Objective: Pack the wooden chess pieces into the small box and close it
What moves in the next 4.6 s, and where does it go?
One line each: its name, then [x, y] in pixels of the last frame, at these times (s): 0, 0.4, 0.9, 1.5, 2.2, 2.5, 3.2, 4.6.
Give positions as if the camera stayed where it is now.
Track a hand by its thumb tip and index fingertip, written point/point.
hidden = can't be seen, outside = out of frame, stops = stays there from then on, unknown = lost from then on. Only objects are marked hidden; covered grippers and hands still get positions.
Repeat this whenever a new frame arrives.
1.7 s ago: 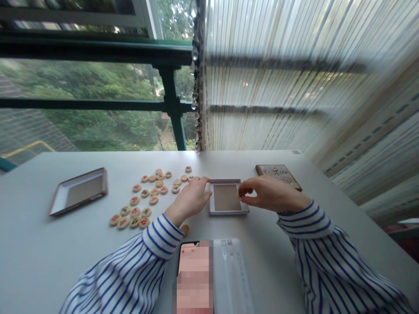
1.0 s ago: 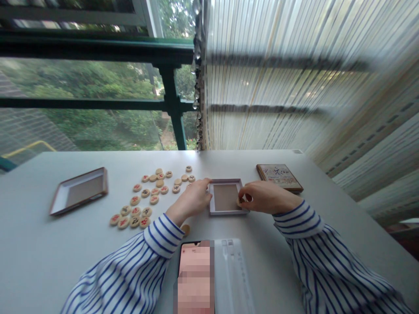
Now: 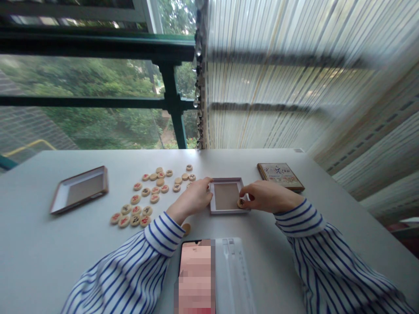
right hand: [241, 204]/[242, 200] [241, 204]/[240, 204] [244, 205]/[240, 206] [246, 206]/[241, 208] [247, 205]/[240, 208] [245, 204]/[240, 203] [241, 205]/[240, 203] [249, 199]/[245, 201]

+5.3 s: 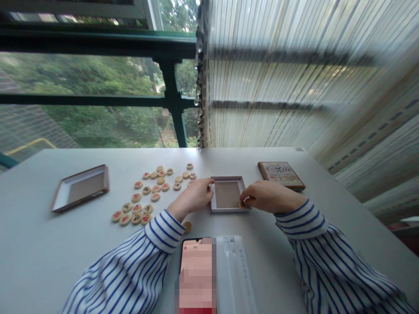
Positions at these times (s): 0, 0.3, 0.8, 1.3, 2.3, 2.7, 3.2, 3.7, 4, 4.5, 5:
round wooden chess piece: hidden hidden hidden [166, 219] [166, 219] [166, 219] [166, 219] [165, 219] [165, 218] [166, 210] [174, 207]
left hand: [211, 191]/[216, 183] [211, 191]/[216, 183] [211, 191]/[216, 183] [195, 173]/[195, 163] [182, 179]/[181, 177] [177, 183]/[177, 181] [164, 208]/[168, 203] [167, 220]/[172, 212] [168, 220]/[173, 215] [169, 214]/[176, 205] [178, 209]/[183, 202]
right hand: [248, 201]/[242, 203] [249, 200]/[242, 204] [248, 200]/[243, 202] [246, 193]/[244, 194] [247, 205]/[241, 200] [240, 194]/[236, 190] [216, 201]/[210, 198] [201, 211]/[197, 207] [204, 210]/[200, 205] [209, 205]/[205, 199] [221, 194]/[215, 187]

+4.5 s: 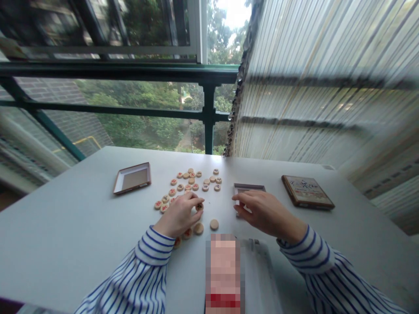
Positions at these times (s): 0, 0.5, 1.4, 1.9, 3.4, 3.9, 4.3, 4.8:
round wooden chess piece: [199, 206] [208, 204] [251, 183] [249, 186] [252, 189] [256, 189] stops
left hand: [201, 210]/[206, 204] [210, 206]/[214, 201] [257, 188]/[259, 179] [254, 191]/[258, 187] [255, 187]/[255, 190] [255, 187]/[254, 185] [257, 186]/[254, 182] [259, 190]/[256, 184]
right hand: [238, 207]/[233, 201] [251, 197]/[244, 192] [272, 186]/[264, 177] [272, 185]/[265, 177] [266, 193]/[259, 187] [265, 191]/[257, 188] [261, 193]/[256, 191] [260, 193]/[258, 193]

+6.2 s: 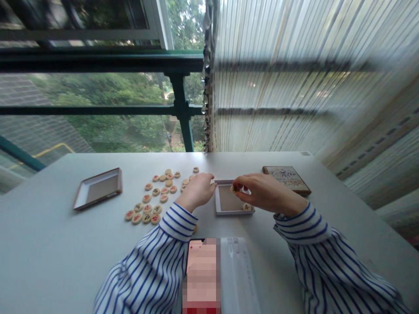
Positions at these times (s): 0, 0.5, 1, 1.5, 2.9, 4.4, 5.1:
round wooden chess piece: [234, 188] [234, 190] [236, 194] [236, 203] [236, 206] stops
left hand: [217, 182]/[215, 179] [218, 188]/[216, 190] [216, 191]/[218, 191] [214, 191]/[218, 191] [214, 192]/[217, 191] [214, 191]/[218, 190] [217, 188]/[220, 185]
right hand: [237, 192]/[235, 190] [238, 193]/[236, 192] [240, 197]/[238, 197] [241, 203]/[239, 203] [241, 207]/[237, 205] [242, 206]/[237, 209] [246, 201]/[239, 201]

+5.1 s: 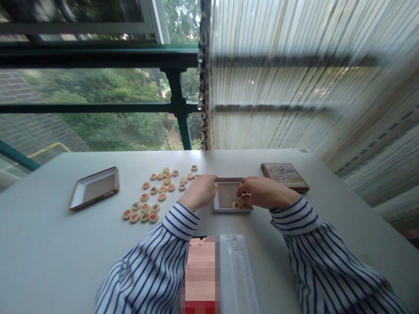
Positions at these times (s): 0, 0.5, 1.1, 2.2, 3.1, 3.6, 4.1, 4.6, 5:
left hand: [216, 186]/[219, 183] [230, 200]/[234, 201] [232, 202]/[232, 207] stops
right hand: [245, 198]/[238, 198] [249, 199]/[242, 201] [251, 201]/[245, 204] stops

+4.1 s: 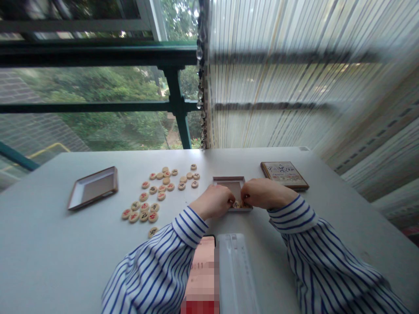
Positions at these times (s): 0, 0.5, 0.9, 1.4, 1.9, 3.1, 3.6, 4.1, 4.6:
left hand: [231, 202]/[232, 207] [231, 203]/[232, 207] [230, 202]/[231, 205] [211, 177]/[212, 178] [191, 179]/[191, 180] [143, 233]/[146, 227] [149, 236]/[152, 227] stops
right hand: [249, 200]/[245, 203] [249, 199]/[245, 203] [249, 198]/[246, 201] [240, 181]/[244, 185] [237, 180]/[238, 182] [185, 215]/[184, 212] [170, 227]/[169, 221] stops

